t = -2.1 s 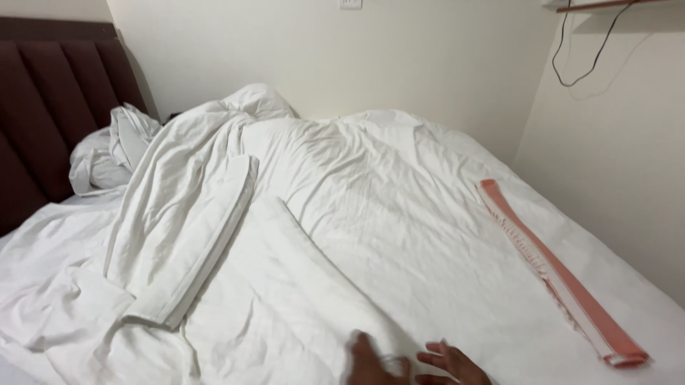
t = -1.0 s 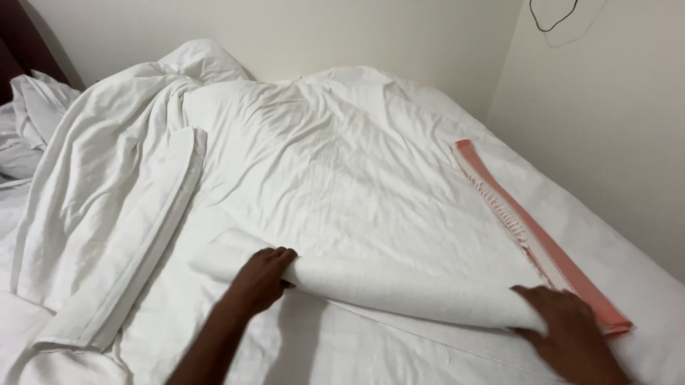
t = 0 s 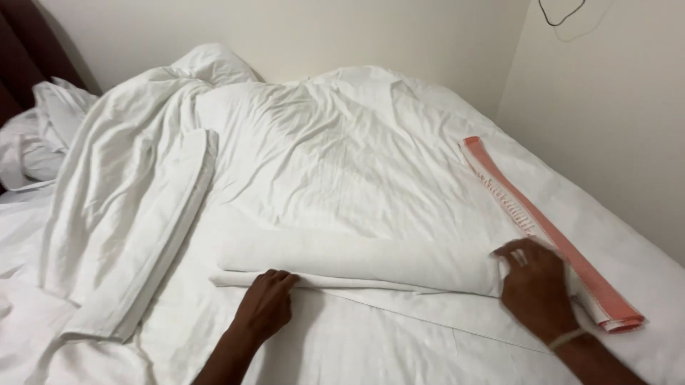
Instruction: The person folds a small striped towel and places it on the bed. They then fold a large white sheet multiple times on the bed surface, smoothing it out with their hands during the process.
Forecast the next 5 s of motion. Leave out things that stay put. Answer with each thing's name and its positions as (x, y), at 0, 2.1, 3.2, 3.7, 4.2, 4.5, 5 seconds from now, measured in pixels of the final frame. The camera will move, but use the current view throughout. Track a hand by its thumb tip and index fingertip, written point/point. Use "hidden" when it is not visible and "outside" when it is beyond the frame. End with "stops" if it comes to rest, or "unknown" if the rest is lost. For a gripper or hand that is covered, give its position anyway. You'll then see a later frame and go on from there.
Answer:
large white towel: (375, 264) hidden hidden hidden (380, 280) (377, 284) (373, 289)
left hand: (284, 295)/(296, 283) (157, 353)/(158, 318) unknown
right hand: (512, 273)/(500, 259) (578, 294)/(563, 280) unknown

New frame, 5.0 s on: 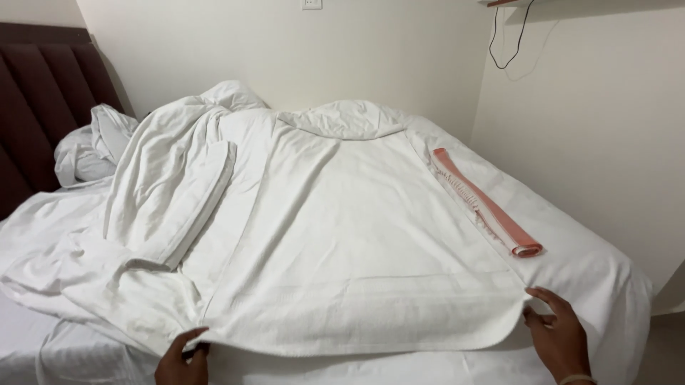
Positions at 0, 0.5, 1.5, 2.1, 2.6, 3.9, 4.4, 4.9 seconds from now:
left hand: (204, 347)/(204, 330) (201, 304)/(204, 308) (200, 332)/(205, 339) (198, 313)/(185, 310) (289, 349)/(303, 306) (203, 347)/(216, 307) (206, 330)/(218, 305) (201, 346)/(221, 312)
right hand: (526, 308)/(529, 294) (536, 272)/(536, 274) (533, 289)/(536, 285) (538, 283)/(549, 282) (403, 347)/(381, 312) (537, 295)/(520, 277) (512, 281)/(491, 272) (530, 312)/(507, 289)

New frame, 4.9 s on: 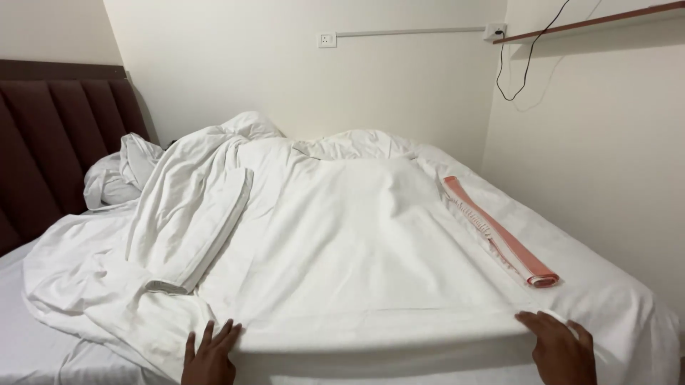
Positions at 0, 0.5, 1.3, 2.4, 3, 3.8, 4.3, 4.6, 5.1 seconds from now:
large white towel: (364, 246) (369, 239) (363, 249) (368, 246) (387, 168) (371, 252) (376, 254) (377, 247) (374, 235)
left hand: (217, 354)/(237, 321) (225, 333)/(250, 314) (206, 369)/(230, 336) (209, 369)/(235, 335) (199, 191)/(218, 159) (220, 345)/(234, 330) (214, 371)/(234, 349) (226, 360)/(234, 335) (222, 318)/(215, 322)
right hand: (547, 338)/(523, 313) (539, 300)/(524, 293) (542, 339)/(518, 321) (539, 344)/(527, 329) (573, 161)/(558, 151) (557, 335)/(544, 319) (546, 349)/(535, 332) (545, 318)/(549, 309) (539, 293)/(552, 290)

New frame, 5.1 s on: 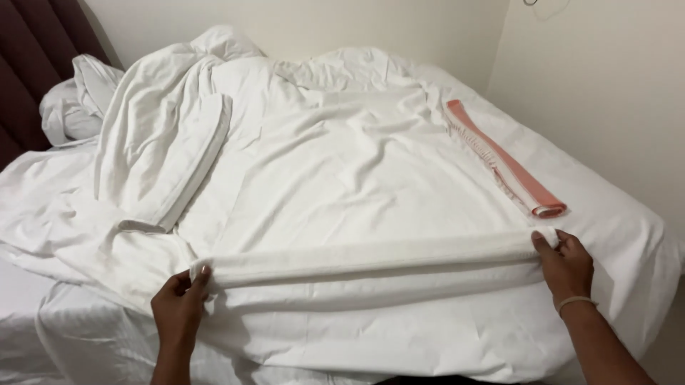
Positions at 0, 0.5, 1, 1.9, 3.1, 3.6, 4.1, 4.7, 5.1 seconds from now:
left hand: (206, 271)/(201, 276) (213, 271)/(205, 284) (303, 267)/(280, 230) (218, 282)/(210, 273) (311, 291)/(300, 256) (242, 290)/(249, 261) (223, 299)/(229, 264) (214, 309)/(225, 278) (218, 281)/(213, 276)
right hand: (535, 237)/(548, 233) (533, 240)/(552, 235) (364, 264)/(359, 251) (537, 252)/(551, 240) (386, 279)/(383, 245) (523, 273)/(511, 245) (552, 265)/(539, 239) (563, 278)/(543, 254) (549, 252)/(554, 257)

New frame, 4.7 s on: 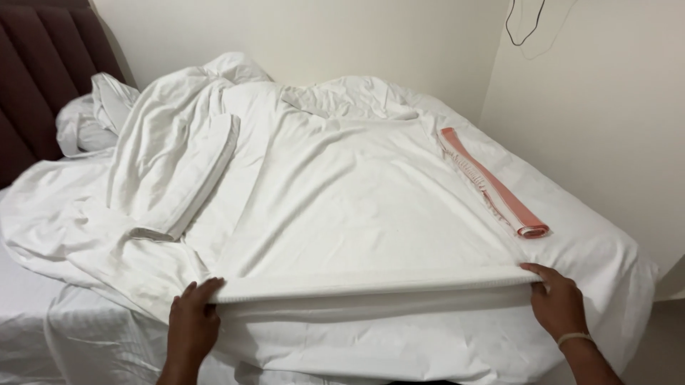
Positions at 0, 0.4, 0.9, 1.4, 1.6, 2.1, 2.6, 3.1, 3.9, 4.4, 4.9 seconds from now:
large white towel: (359, 203) (359, 200) (363, 193) (362, 194) (362, 189) (353, 193) (363, 196) (360, 194) (360, 199) (357, 202) (354, 201)
left hand: (209, 311)/(221, 280) (214, 283)/(210, 279) (221, 264)/(209, 276) (219, 264)/(204, 272) (266, 258)/(253, 238) (319, 284)/(303, 257) (252, 283)/(229, 267) (238, 287)/(234, 252) (230, 299)/(241, 259) (228, 301)/(239, 266) (222, 305)/(238, 268)
right hand: (542, 289)/(523, 266) (529, 264)/(534, 269) (523, 251)/(536, 252) (524, 250)/(534, 254) (457, 243)/(452, 237) (370, 276)/(376, 250) (501, 271)/(513, 247) (503, 271)/(507, 245) (518, 276)/(505, 252) (523, 280)/(508, 258) (528, 270)/(511, 252)

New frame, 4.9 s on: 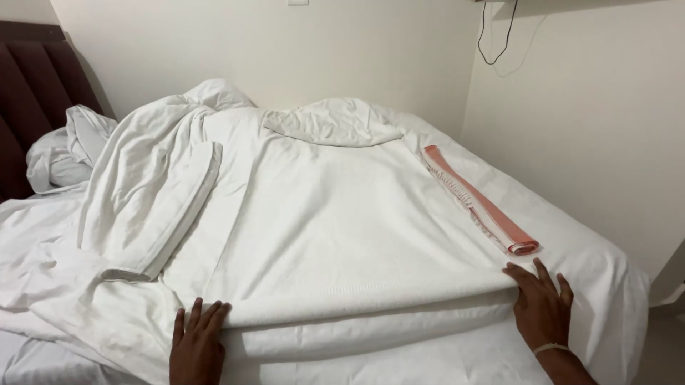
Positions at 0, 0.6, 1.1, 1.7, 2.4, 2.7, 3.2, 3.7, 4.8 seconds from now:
left hand: (208, 343)/(225, 301) (209, 336)/(221, 304) (206, 338)/(214, 303) (191, 347)/(205, 316) (198, 306)/(196, 314) (201, 301)/(193, 313) (198, 296)/(181, 311) (192, 294)/(171, 302) (298, 310)/(276, 283)
right hand: (526, 289)/(508, 270) (525, 296)/(506, 274) (528, 301)/(510, 271) (538, 302)/(514, 280) (523, 279)/(527, 282) (517, 269)/(533, 269) (516, 254)/(530, 263) (523, 248)/(538, 246) (387, 295)/(392, 267)

